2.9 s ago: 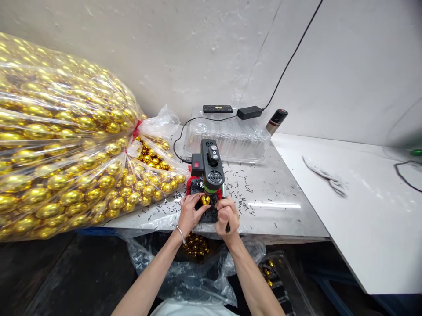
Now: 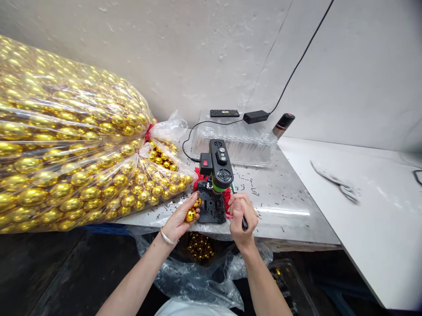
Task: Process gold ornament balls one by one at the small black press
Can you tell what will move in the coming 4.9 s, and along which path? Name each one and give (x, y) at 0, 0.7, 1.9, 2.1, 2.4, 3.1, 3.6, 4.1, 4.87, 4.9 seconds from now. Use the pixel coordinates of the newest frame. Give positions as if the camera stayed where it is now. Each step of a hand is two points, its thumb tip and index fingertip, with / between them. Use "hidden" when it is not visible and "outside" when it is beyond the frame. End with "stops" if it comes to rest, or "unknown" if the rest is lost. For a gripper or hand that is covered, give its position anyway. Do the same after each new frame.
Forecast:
black press lever handle: (244, 223) (250, 217) (234, 227) (238, 228) (247, 220) (245, 222) (245, 223) (244, 223) (239, 227) (238, 227)
gold ornament ball: (197, 202) (207, 201) (213, 201) (213, 202) (209, 219) hidden hidden hidden hidden hidden
gold ornament ball: (191, 215) (200, 215) hidden hidden hidden (200, 215) (203, 200) (210, 200) stops
left hand: (196, 195)/(199, 193) (214, 202)/(208, 194) (216, 205)/(212, 198) (216, 204)/(213, 197) (215, 221)/(212, 223) (199, 209)/(206, 212) (207, 200)/(203, 196) (213, 205)/(212, 195) stops
right hand: (237, 204)/(231, 217) (241, 196)/(236, 212) (230, 214)/(223, 219) (235, 210)/(228, 219) (240, 199)/(235, 215) (238, 202)/(233, 217) (238, 204)/(231, 217) (237, 204)/(231, 217) (233, 211)/(227, 218) (233, 211)/(227, 218)

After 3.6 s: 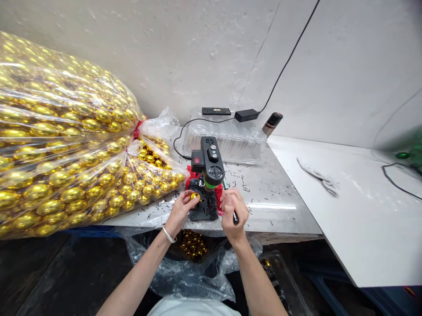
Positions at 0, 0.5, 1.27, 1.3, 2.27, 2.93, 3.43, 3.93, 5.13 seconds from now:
gold ornament ball: (194, 197) (202, 198) (204, 200) (204, 200) (205, 234) hidden hidden hidden hidden
left hand: (199, 198)/(195, 194) (205, 202)/(204, 193) (208, 203)/(205, 195) (208, 203)/(205, 195) (211, 240)/(206, 221) (177, 168)/(173, 168) (181, 162)/(177, 165) (173, 159)/(172, 159) (194, 195)/(194, 193)
right hand: (229, 200)/(222, 213) (228, 201)/(222, 213) (224, 207)/(218, 214) (224, 208)/(218, 214) (230, 196)/(225, 210) (228, 200)/(221, 212) stops

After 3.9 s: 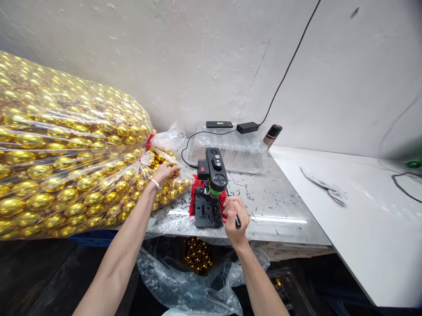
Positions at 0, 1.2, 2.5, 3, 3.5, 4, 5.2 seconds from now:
black press lever handle: (237, 221) (239, 221) (231, 228) (243, 213) (240, 220) (240, 220) (230, 228)
gold ornament ball: hidden (198, 205) (209, 206) (207, 211) hidden hidden hidden
gold ornament ball: hidden (191, 216) hidden (198, 216) (192, 263) (195, 208) (209, 206)
left hand: (180, 168)/(179, 168) (200, 202)/(199, 200) (211, 209)/(208, 201) (211, 215)/(207, 207) (197, 256)/(198, 247) (200, 207)/(199, 203) (212, 210)/(210, 202)
right hand: (231, 205)/(225, 216) (232, 204)/(226, 216) (227, 215)/(221, 221) (236, 195)/(230, 210) (233, 201)/(228, 215) (233, 203)/(226, 215) (227, 216)/(220, 221)

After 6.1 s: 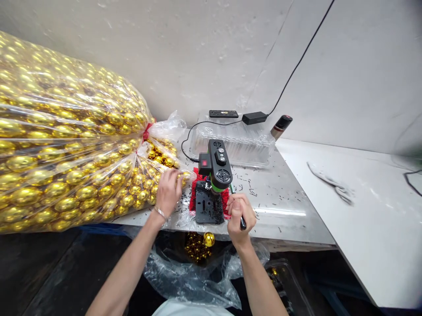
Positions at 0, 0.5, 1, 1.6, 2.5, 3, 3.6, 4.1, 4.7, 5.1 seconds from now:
black press lever handle: (243, 222) (242, 223) (240, 223) (241, 224) (247, 219) (246, 220) (235, 227) (229, 227) (245, 221) (244, 222)
gold ornament ball: hidden hidden hidden (165, 157) (208, 200) (208, 202) (211, 202) (211, 202) (208, 249) hidden
gold ornament ball: hidden hidden hidden hidden (200, 204) hidden hidden hidden (195, 263) (198, 220)
left hand: (181, 178)/(182, 175) (179, 171)/(176, 164) (179, 168)/(177, 165) (174, 156)/(172, 156) (212, 203)/(209, 196) (209, 206)/(206, 196) (212, 206)/(209, 196) (211, 206)/(209, 196) (207, 242)/(206, 253) (197, 216)/(202, 212)
right hand: (235, 203)/(230, 217) (235, 204)/(228, 216) (235, 205)/(228, 216) (235, 206)/(228, 217) (239, 199)/(232, 213) (238, 201)/(231, 214) (231, 211)/(224, 218) (227, 215)/(221, 220) (238, 202)/(231, 216) (237, 204)/(229, 216)

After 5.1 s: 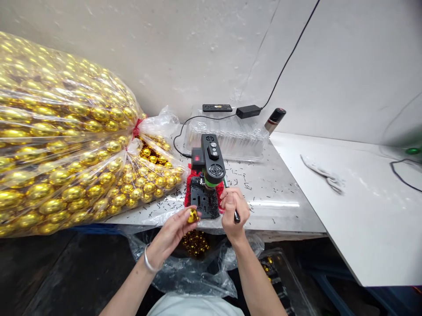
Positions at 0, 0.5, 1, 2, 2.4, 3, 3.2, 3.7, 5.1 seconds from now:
gold ornament ball: (193, 216) (202, 197) (206, 197) (203, 224) hidden hidden hidden hidden hidden
gold ornament ball: hidden hidden hidden hidden hidden hidden hidden (154, 151) (204, 198)
left hand: (191, 212)/(196, 207) (206, 200)/(204, 192) (208, 200)/(206, 192) (211, 231)/(206, 213) (172, 165)/(172, 162) (174, 169)/(169, 156) (173, 167)/(170, 158) (154, 142)/(161, 148) (206, 200)/(205, 192)
right hand: (229, 198)/(222, 210) (228, 200)/(221, 212) (226, 205)/(219, 212) (232, 190)/(227, 206) (229, 197)/(223, 210) (228, 198)/(221, 210) (228, 198)/(221, 210) (228, 199)/(220, 210) (230, 193)/(223, 205)

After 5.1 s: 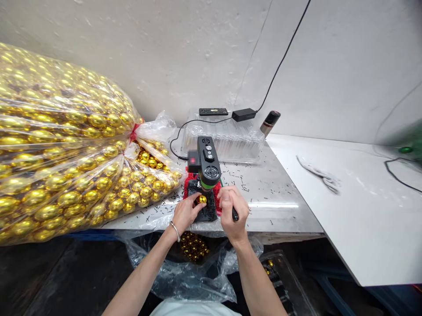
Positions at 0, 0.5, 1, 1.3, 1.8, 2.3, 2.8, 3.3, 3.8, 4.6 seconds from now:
black press lever handle: (235, 214) (225, 223) (228, 222) (233, 216) (232, 218) (232, 218) (231, 219) (224, 224) (237, 211) (231, 218)
gold ornament ball: (202, 200) (203, 199) (203, 199) (201, 229) hidden hidden hidden hidden hidden hidden
gold ornament ball: hidden hidden hidden hidden (189, 245) (198, 199) (203, 198) (203, 200) (201, 200) hidden
left hand: (204, 203)/(203, 195) (206, 202)/(204, 195) (204, 202)/(202, 194) (204, 227)/(203, 227) (192, 246)/(194, 234) (204, 200)/(199, 194) (206, 202)/(204, 197) (208, 202)/(205, 197) (206, 206)/(204, 197) (171, 170)/(168, 166)
right hand: (226, 195)/(219, 207) (220, 209)/(215, 216) (224, 204)/(218, 215) (226, 196)/(222, 210) (225, 199)/(220, 212) (224, 200)/(219, 213) (223, 202)/(218, 214) (222, 211)/(214, 215) (228, 194)/(222, 208) (224, 199)/(219, 212)

